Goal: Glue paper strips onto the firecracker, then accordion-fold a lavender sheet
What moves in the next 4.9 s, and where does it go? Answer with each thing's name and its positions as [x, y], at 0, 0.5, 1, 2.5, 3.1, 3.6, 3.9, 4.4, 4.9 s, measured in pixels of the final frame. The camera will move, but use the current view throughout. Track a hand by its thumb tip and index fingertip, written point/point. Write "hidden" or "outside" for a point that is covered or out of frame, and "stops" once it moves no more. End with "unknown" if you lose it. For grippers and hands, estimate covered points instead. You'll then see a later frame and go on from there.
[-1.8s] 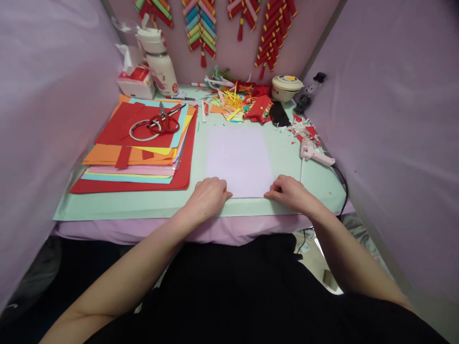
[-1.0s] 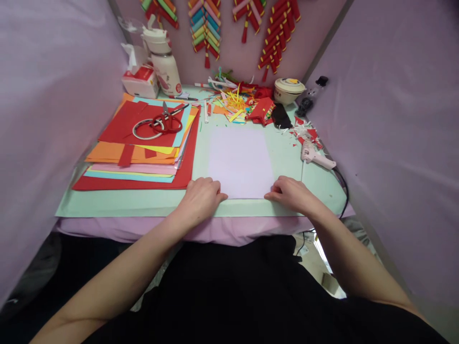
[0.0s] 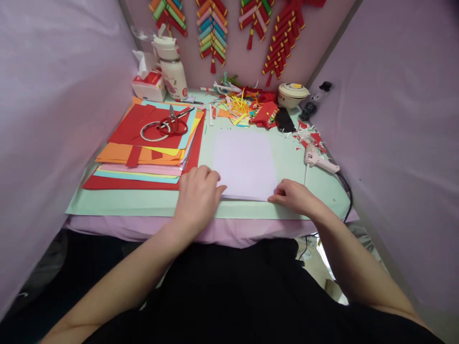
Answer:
left hand: [228, 191]/[223, 186] [263, 228]/[256, 195] [261, 226]/[255, 195] [254, 234]/[244, 191] [250, 232]/[244, 190] [250, 230]/[244, 191] unknown
right hand: [270, 197]/[281, 202] [271, 201]/[271, 191] [253, 224]/[255, 194] [252, 225]/[253, 195] [259, 224]/[264, 193] [269, 216]/[274, 189] [248, 222]/[244, 199] [251, 226]/[246, 200] [256, 231]/[250, 202]

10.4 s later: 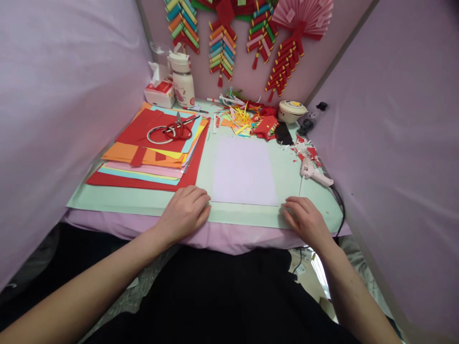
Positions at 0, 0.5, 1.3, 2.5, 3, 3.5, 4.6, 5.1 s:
lavender paper sheet: [245, 171] [244, 167] [245, 170] [246, 163] [253, 158] [266, 158] [259, 191] [256, 196]
left hand: [212, 206]/[213, 203] [240, 209]/[241, 208] [207, 206]/[212, 207] [249, 192]/[244, 195] [250, 178]/[241, 181] [244, 167]/[232, 168] [220, 214]/[217, 217] [209, 223]/[216, 220]
right hand: [284, 211]/[279, 206] [256, 212]/[246, 206] [283, 212]/[274, 209] [255, 191]/[254, 193] [263, 180]/[270, 185] [293, 174]/[300, 179] [298, 227]/[314, 234] [299, 228]/[314, 237]

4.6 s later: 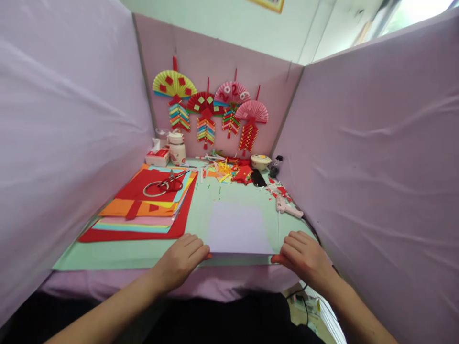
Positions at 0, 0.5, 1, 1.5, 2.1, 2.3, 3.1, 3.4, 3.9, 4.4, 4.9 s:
lavender paper sheet: [239, 227] [237, 233] [256, 225] [297, 215] [274, 194] [251, 194] [228, 208] stops
left hand: [208, 254]/[206, 257] [199, 264]/[205, 261] [237, 265]/[235, 269] [226, 241]/[232, 218] [217, 179]/[219, 178] [212, 169]/[211, 172] [221, 239]/[223, 238] [223, 235]/[224, 235] [220, 234]/[222, 234] [208, 237]/[211, 237] [203, 240]/[208, 237]
right hand: [273, 256]/[288, 261] [274, 256]/[288, 263] [261, 259]/[268, 281] [284, 244]/[292, 262] [269, 220]/[277, 230] [246, 227]/[248, 232] [233, 238]/[234, 239] [232, 235]/[230, 238] [249, 237]/[247, 238] [256, 240]/[249, 239] [257, 241]/[251, 240]

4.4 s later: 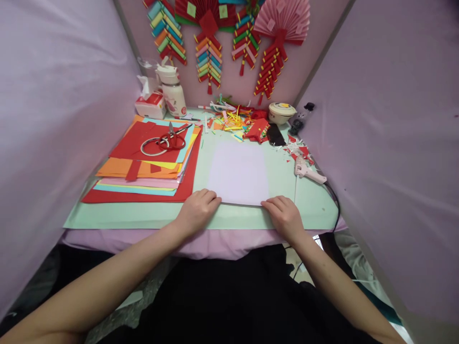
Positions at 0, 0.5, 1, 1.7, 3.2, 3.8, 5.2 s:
left hand: [217, 202]/[220, 201] [211, 205]/[217, 201] [210, 205]/[218, 200] [225, 202]/[224, 204] [214, 197]/[210, 196] [211, 199]/[210, 197] [226, 198]/[226, 197]
right hand: [269, 206]/[261, 204] [270, 207]/[264, 205] [276, 206]/[263, 202] [247, 202]/[243, 203] [260, 199]/[268, 203] [259, 200]/[267, 201] [250, 197]/[254, 200]

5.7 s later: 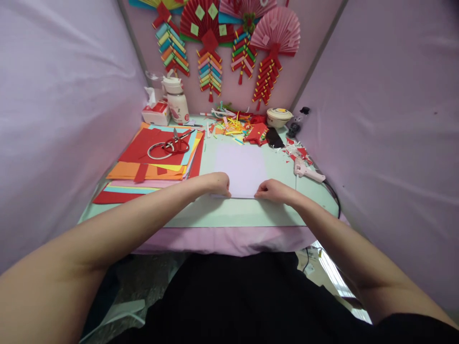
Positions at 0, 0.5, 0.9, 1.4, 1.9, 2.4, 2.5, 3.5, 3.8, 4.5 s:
right hand: [256, 196]/[260, 198] [256, 196]/[262, 198] [256, 197]/[262, 198] [256, 197]/[262, 198] [258, 197]/[265, 197] [266, 197]/[270, 197] stops

